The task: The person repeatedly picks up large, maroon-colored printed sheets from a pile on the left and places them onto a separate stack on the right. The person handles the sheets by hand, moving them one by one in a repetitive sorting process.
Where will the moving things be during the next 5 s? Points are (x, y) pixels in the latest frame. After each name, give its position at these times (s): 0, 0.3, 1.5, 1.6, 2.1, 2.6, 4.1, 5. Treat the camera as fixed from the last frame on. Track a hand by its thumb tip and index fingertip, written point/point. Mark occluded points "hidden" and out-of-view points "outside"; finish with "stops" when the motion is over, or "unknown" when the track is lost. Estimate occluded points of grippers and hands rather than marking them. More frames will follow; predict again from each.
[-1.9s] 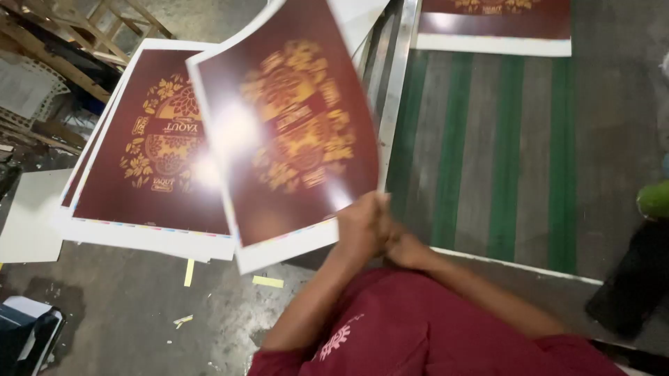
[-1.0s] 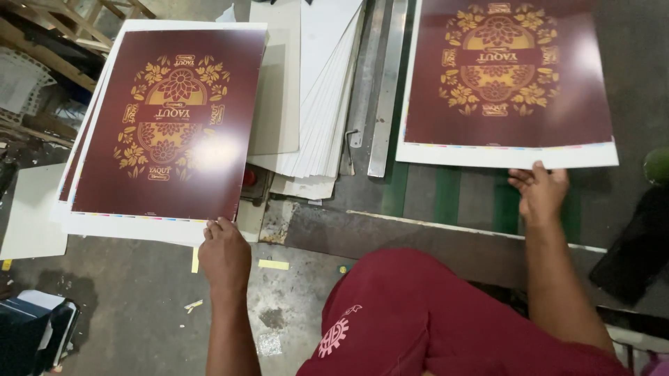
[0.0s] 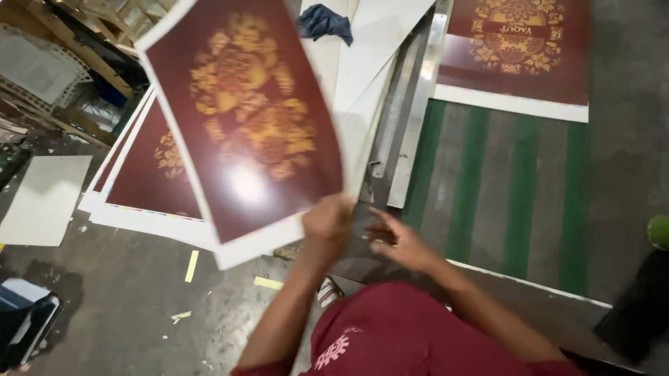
maroon printed sheet: (249, 110) (276, 117) (502, 95) (506, 87) hidden hidden hidden hidden
maroon printed sheet: (157, 167) (157, 167) (199, 131) (208, 132) (211, 146) (363, 154) (497, 70) (497, 70)
maroon printed sheet: hidden hidden hidden hidden (107, 224) (107, 224) (313, 165) (476, 156)
maroon printed sheet: hidden hidden hidden hidden hidden hidden (165, 136) (193, 128)
left hand: (347, 208)/(351, 203) (380, 233)/(371, 208) (213, 236)/(214, 234) (207, 235)/(206, 239) (298, 217)/(302, 207) (386, 198)/(384, 190) (356, 227)/(357, 224) (218, 234)/(186, 230)
right hand: (374, 246)/(371, 213) (407, 217)/(403, 211) (537, 184)/(540, 177) (539, 168)/(541, 162) (437, 191)/(437, 181) (457, 194)/(452, 184) (416, 229)/(414, 212) (526, 244)/(536, 237)

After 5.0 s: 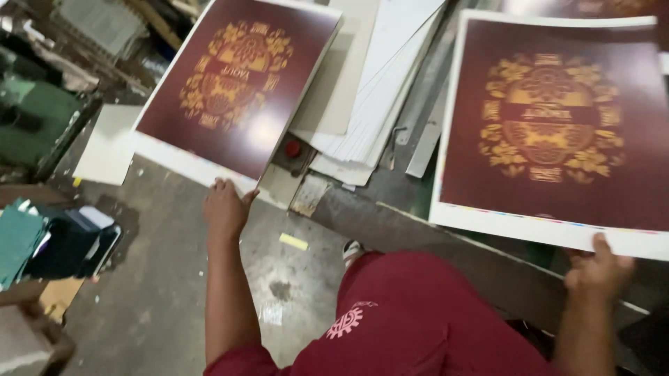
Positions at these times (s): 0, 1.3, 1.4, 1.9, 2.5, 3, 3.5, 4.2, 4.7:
maroon printed sheet: (549, 120) (592, 13) (592, 13) (592, 13) (592, 13) hidden hidden hidden hidden
maroon printed sheet: (236, 81) (332, 116) (342, 122) (413, 105) (575, 144) (607, 109) (592, 56) outside outside
maroon printed sheet: hidden (210, 86) (210, 86) (210, 86) (218, 79) (247, 77) (246, 69) (364, 65) (510, 126)
left hand: (256, 192)/(228, 186) (375, 202)/(369, 205) (402, 206)/(400, 204) (387, 191)/(386, 178) (255, 176)/(244, 179) (229, 150)/(226, 160) (237, 157)/(234, 165) (426, 157)/(427, 152) (278, 168)/(252, 151)
right hand: (592, 233)/(605, 226) (524, 187)/(526, 176) (467, 206)/(466, 190) (485, 212)/(483, 208) (589, 272)/(608, 260) (593, 216)/(604, 208) (585, 158)/(593, 152) (406, 216)/(408, 182) (528, 254)/(538, 244)

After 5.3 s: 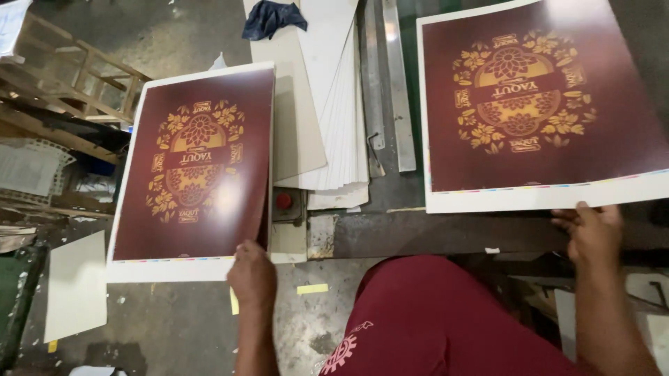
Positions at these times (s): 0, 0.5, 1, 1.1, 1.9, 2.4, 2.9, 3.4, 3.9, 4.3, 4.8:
maroon printed sheet: (520, 96) (494, 16) outside outside outside outside hidden hidden hidden hidden hidden
maroon printed sheet: (197, 164) (204, 163) (213, 155) (218, 154) (329, 89) (482, 38) (483, 20) outside outside hidden hidden
maroon printed sheet: hidden hidden hidden hidden (194, 152) (194, 152) (194, 145) (213, 146) (344, 96) (433, 87) (507, 48)
left hand: (254, 252)/(252, 250) (262, 251)/(261, 251) (262, 258)/(261, 254) (264, 260)/(258, 256) (416, 145)/(412, 128) (265, 225)/(226, 227) (248, 248)/(248, 253) (252, 249)/(251, 256) (438, 146)/(433, 139) (353, 190)/(345, 179) (276, 238)/(245, 246)
right hand: (581, 202)/(588, 190) (536, 107)/(541, 95) (519, 72)/(523, 62) (515, 61)/(518, 49) (402, 200)/(395, 180) (524, 147)/(526, 140) (519, 112)/(520, 103) (506, 62)/(501, 65) (430, 208)/(416, 180) (532, 154)/(529, 147) (568, 139)/(575, 127)

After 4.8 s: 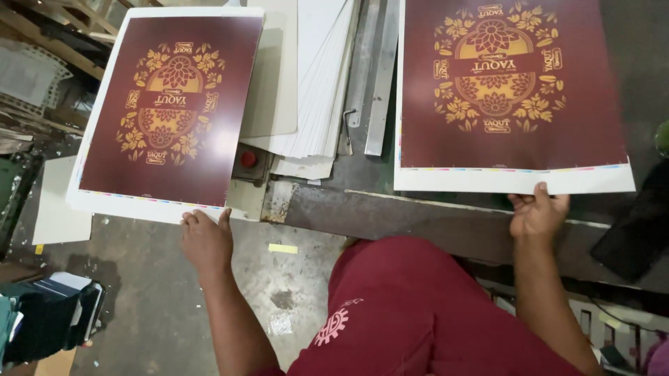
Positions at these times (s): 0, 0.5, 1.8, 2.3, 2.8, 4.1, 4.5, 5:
maroon printed sheet: (500, 75) (495, 18) (517, 1) hidden hidden hidden hidden hidden
maroon printed sheet: (169, 107) (146, 113) (379, 91) (504, 86) (501, 41) hidden hidden hidden
maroon printed sheet: hidden hidden (163, 122) (154, 117) (207, 108) (450, 81) (509, 94) (500, 63)
maroon printed sheet: hidden hidden hidden (123, 127) (123, 127) (123, 127) (172, 113) (194, 103)
left hand: (226, 211)/(195, 212) (204, 211)/(197, 222) (305, 185)/(302, 184) (175, 205)/(174, 214) (257, 191)/(252, 204) (243, 183)/(218, 177) (204, 217)/(197, 225) (213, 194)/(210, 208)
right hand: (541, 182)/(552, 171) (528, 110)/(537, 103) (470, 181)/(469, 173) (567, 206)/(575, 193) (544, 142)/(547, 133) (531, 183)/(540, 170) (579, 207)/(586, 194) (540, 165)/(545, 156)

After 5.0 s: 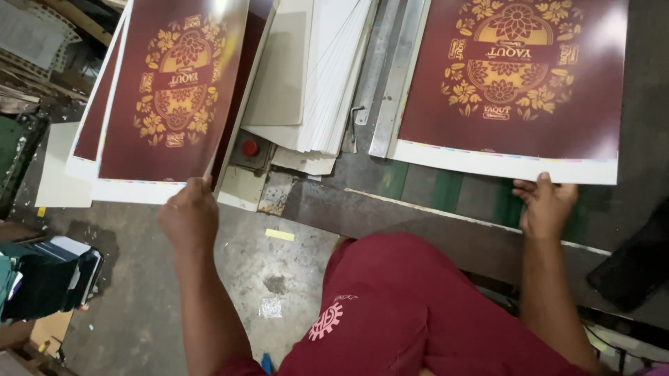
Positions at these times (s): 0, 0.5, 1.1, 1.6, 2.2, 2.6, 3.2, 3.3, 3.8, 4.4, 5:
maroon printed sheet: (512, 61) outside outside outside hidden hidden hidden hidden hidden hidden hidden
maroon printed sheet: (180, 84) (191, 73) (193, 37) (257, 36) (480, 25) outside outside outside outside hidden hidden
maroon printed sheet: (96, 115) (96, 115) (96, 115) (96, 115) (96, 115) (96, 115) (141, 56) (138, 50) (156, 65) (295, 82) (441, 49)
left hand: (206, 179)/(202, 193) (233, 182)/(228, 197) (247, 184)/(243, 188) (354, 143)/(352, 139) (282, 162)/(266, 150) (230, 182)/(207, 171) (194, 188)/(187, 178) (189, 185)/(187, 182) (243, 171)/(245, 170) (411, 186)/(406, 156) (259, 190)/(218, 173)
right hand: (544, 171)/(550, 161) (550, 94)/(547, 89) (556, 19)/(544, 23) (385, 180)/(376, 145) (522, 141)/(523, 135) (562, 112)/(569, 100) (520, 52)/(519, 50) (509, 71)/(518, 65) (430, 150)/(427, 140) (410, 185)/(405, 179) (529, 154)/(528, 151)

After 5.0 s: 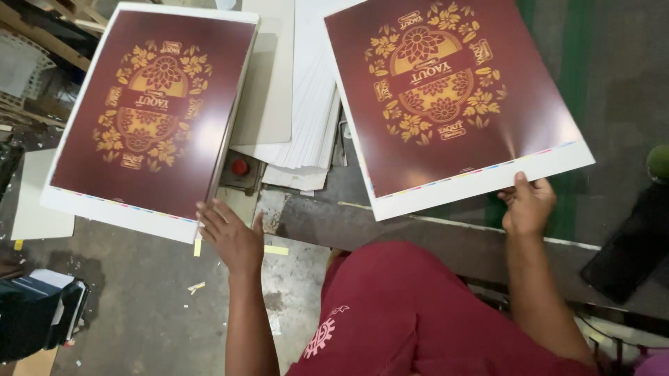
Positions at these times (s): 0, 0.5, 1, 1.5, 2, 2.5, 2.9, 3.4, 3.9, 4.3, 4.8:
maroon printed sheet: (434, 75) (521, 25) outside outside hidden hidden hidden hidden hidden hidden hidden
maroon printed sheet: (149, 108) (149, 108) (148, 92) (185, 64) (384, 57) (493, 18) outside outside hidden hidden hidden
maroon printed sheet: hidden hidden hidden hidden (162, 93) (167, 83) (168, 82) (269, 97) (462, 65) (506, 77) (496, 16)
maroon printed sheet: hidden hidden hidden hidden hidden hidden hidden (149, 97) (149, 97) (185, 95) (177, 92)
left hand: (258, 214)/(216, 199) (210, 217)/(166, 214) (194, 219)/(189, 224) (243, 169)/(247, 166) (318, 178)/(316, 156) (232, 203)/(224, 198) (224, 197)/(223, 207) (378, 160)/(374, 158) (310, 188)/(290, 169) (267, 202)/(251, 188) (263, 207)/(255, 202)
right hand: (520, 171)/(519, 168) (564, 149)/(562, 140) (530, 17)/(528, 12) (406, 129)/(403, 121) (452, 162)/(449, 157) (529, 124)/(531, 117) (530, 55)/(521, 56) (375, 201)/(366, 174) (500, 170)/(505, 163) (539, 184)/(544, 172) (512, 111)/(511, 107)

